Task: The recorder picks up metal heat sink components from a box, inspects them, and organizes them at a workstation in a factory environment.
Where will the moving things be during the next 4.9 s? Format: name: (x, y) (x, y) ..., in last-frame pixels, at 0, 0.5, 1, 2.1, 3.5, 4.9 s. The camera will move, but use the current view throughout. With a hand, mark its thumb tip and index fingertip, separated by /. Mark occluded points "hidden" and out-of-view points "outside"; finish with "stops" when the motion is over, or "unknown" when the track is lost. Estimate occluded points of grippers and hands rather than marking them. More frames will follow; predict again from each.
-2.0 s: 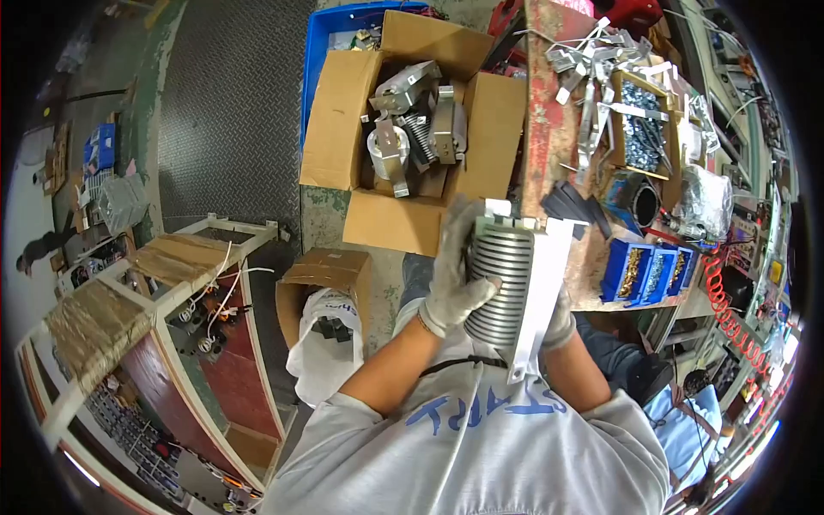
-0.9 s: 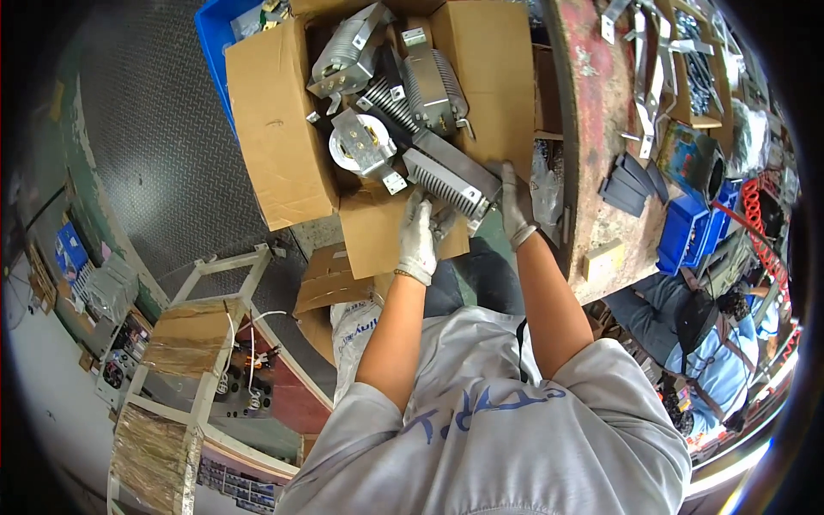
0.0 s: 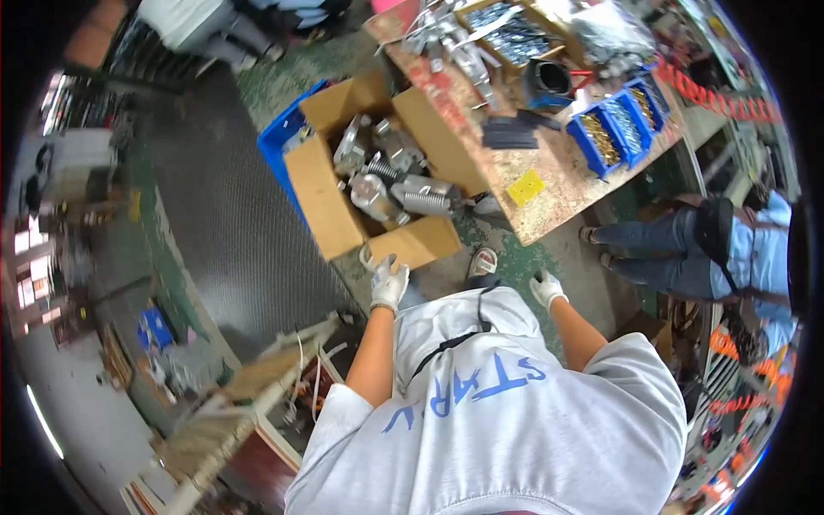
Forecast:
ribbed metal coil with brackets: (426, 196) (426, 196) (426, 196) (423, 201) (421, 221) (420, 237)
ribbed metal coil with brackets: (372, 196) (372, 196) (372, 196) (367, 202) (375, 211) (374, 248)
left hand: (404, 265)/(392, 259) (324, 249)/(323, 243) (353, 233)/(357, 229) (364, 217)/(364, 189) (359, 225)/(374, 198) (352, 135)/(348, 133)
right hand: (531, 278)/(535, 274) (454, 299)/(465, 295) (418, 341)/(420, 342) (429, 211)/(441, 211) (424, 211)/(414, 222) (409, 250)/(414, 259)

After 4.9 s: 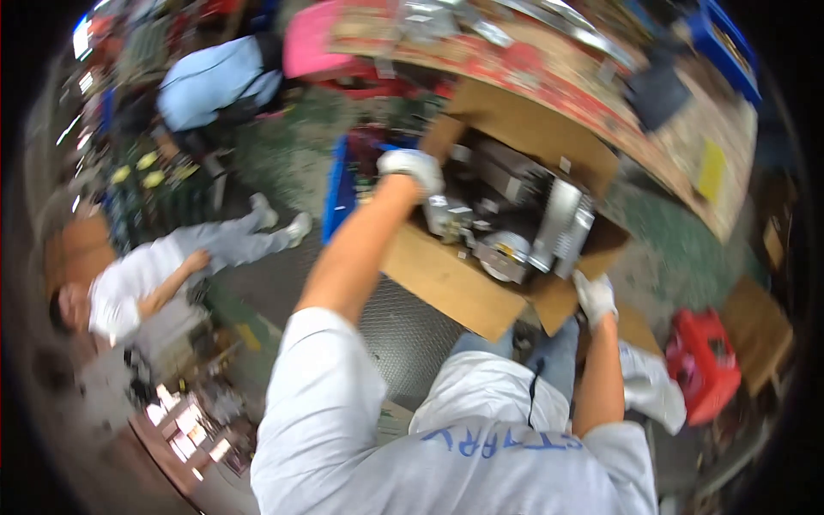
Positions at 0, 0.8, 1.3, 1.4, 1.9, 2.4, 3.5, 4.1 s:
open cardboard box: (502, 212) (505, 249) (532, 269) (537, 269) (616, 294) (696, 309) (704, 215) (709, 208)
left hand: (431, 179)/(422, 177) (400, 257)/(393, 250) (409, 286)/(404, 279) (413, 280)/(409, 273) (546, 270)/(537, 257) (717, 238)/(704, 218) (711, 162)/(704, 148) (697, 249)/(690, 243)
right hand: (575, 273)/(581, 275) (592, 284)/(603, 289) (603, 326)/(611, 332) (606, 332)/(613, 340) (647, 363)/(643, 370) (680, 385)/(668, 400) (710, 260)/(703, 268) (700, 278)/(696, 285)

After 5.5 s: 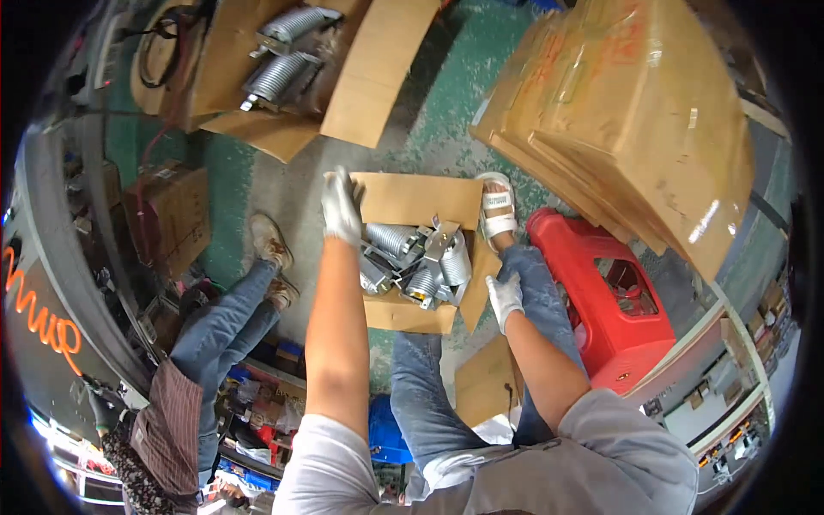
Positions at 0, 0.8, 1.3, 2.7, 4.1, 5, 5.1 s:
ribbed metal coil with brackets: (449, 255) (449, 255) (456, 253) (494, 337) (511, 342) stops
ribbed metal coil with brackets: (373, 273) (373, 273) (373, 273) (383, 232) (478, 332) (498, 323) (499, 324)
left hand: (336, 174)/(343, 175) (356, 201)/(326, 194) (410, 310)/(407, 304) (422, 266)/(410, 264) (495, 386)/(494, 361) (455, 394)/(450, 359) (400, 314)/(389, 288)
right hand: (486, 278)/(514, 271) (467, 288)/(482, 269) (449, 276)/(448, 278) (491, 351)/(489, 360) (493, 371)/(486, 359) (512, 354)/(511, 352) (513, 354)/(512, 351)

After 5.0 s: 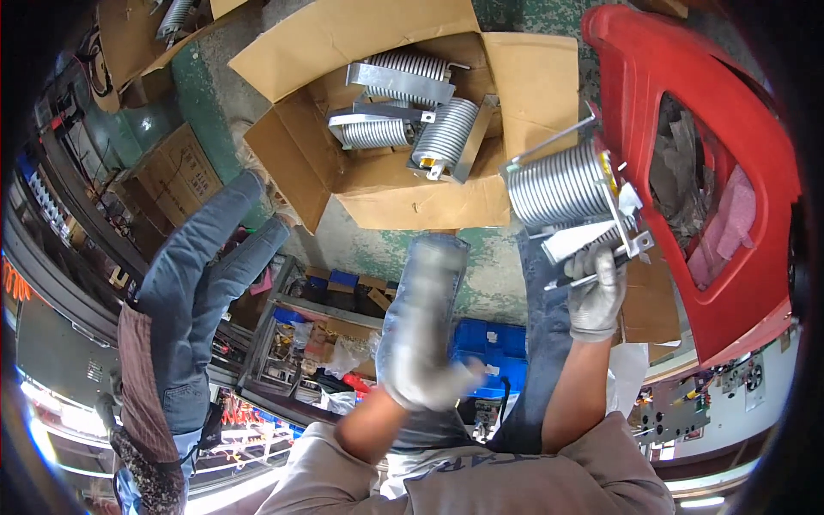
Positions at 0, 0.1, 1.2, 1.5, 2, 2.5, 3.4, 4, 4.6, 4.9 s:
ribbed metal coil with brackets: (592, 237) (596, 238) (582, 227) (584, 225) (585, 225) (586, 221) (591, 219) stops
ribbed metal coil with brackets: (447, 136) (447, 136) (447, 136) (447, 136) (447, 136) (447, 136) (447, 136) (434, 134) (432, 122) (432, 105)
ribbed metal coil with brackets: (563, 187) (567, 190) (538, 186) (542, 179) (541, 182) (542, 179) (542, 178) (542, 180) stops
ribbed metal coil with brackets: (404, 77) (404, 77) (404, 77) (404, 77) (404, 77) (402, 80) (329, 114) stops
ribbed metal coil with brackets: (375, 130) (375, 130) (355, 135) (367, 145) (364, 152) (357, 148) stops
thin black pen: (570, 281) (574, 285) (561, 278) (562, 272) stops
left hand: (472, 347)/(439, 269) (369, 197)/(326, 154) (372, 169)/(362, 168) (381, 183)/(373, 183) (356, 189)/(349, 182) (430, 119)/(411, 117) (349, 143)/(335, 147) (481, 142)/(469, 126) (446, 148)/(435, 119) (432, 132)/(406, 116)
right hand: (600, 251)/(598, 248) (602, 250)/(600, 246) (584, 243)/(589, 240) (586, 241)/(591, 234) (583, 239)/(585, 235) (583, 238)/(586, 232) (578, 236)/(584, 233) (576, 238)/(581, 221) (584, 246)/(587, 232) (576, 241)/(582, 224)

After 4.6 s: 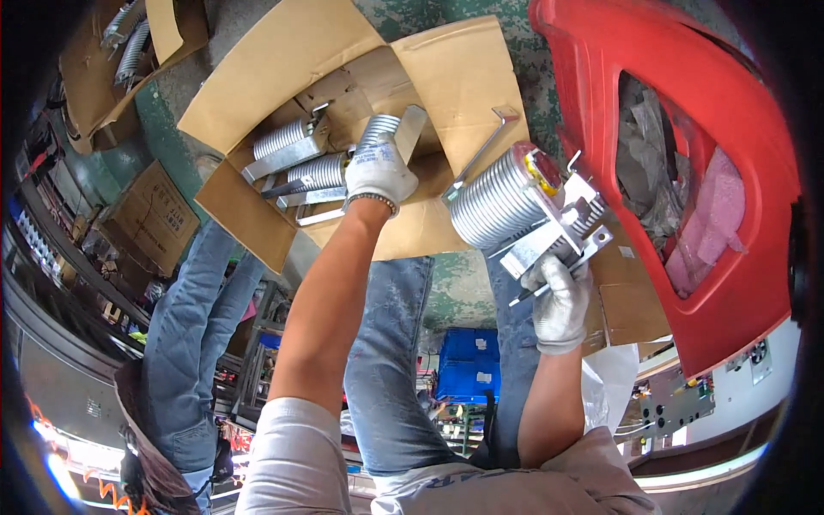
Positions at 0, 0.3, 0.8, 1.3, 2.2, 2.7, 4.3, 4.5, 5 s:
ribbed metal coil with brackets: (556, 234) (556, 236) (553, 236) (533, 231) (584, 349) (539, 375) (598, 316) (591, 307) (572, 301)
ribbed metal coil with brackets: (384, 144) (380, 128) (362, 88) (347, 94) stops
ribbed metal coil with brackets: (502, 198) (503, 195) (502, 194) (486, 205) (467, 344) (380, 319) (366, 165) (370, 153) (382, 153)
left hand: (400, 170)/(388, 140) (382, 155)/(356, 141) (338, 114)/(331, 92) (399, 177)/(374, 161) (542, 372)/(532, 329) (399, 349)/(400, 332) (382, 184)/(370, 182) (399, 166)/(386, 159) (408, 183)/(405, 183)
right hand: (547, 261)/(550, 245) (538, 256)/(545, 237) (540, 256)/(547, 238) (555, 239)/(551, 232) (552, 383)/(530, 348) (563, 382)/(553, 384) (609, 374)/(597, 387) (602, 371)/(592, 380) (585, 364)/(578, 375)

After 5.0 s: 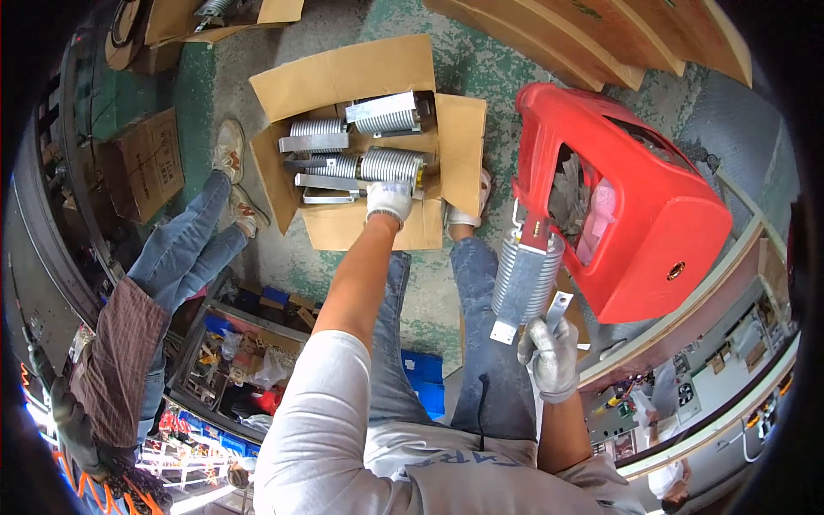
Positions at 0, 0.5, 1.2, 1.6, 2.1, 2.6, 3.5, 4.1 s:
ribbed metal coil with brackets: (525, 277) (551, 331) hidden hidden hidden hidden hidden hidden
left hand: (404, 196)/(400, 196) (385, 285)/(371, 268) (218, 419)/(211, 377) unknown
right hand: (534, 322)/(528, 331) (552, 377)/(547, 382) unknown

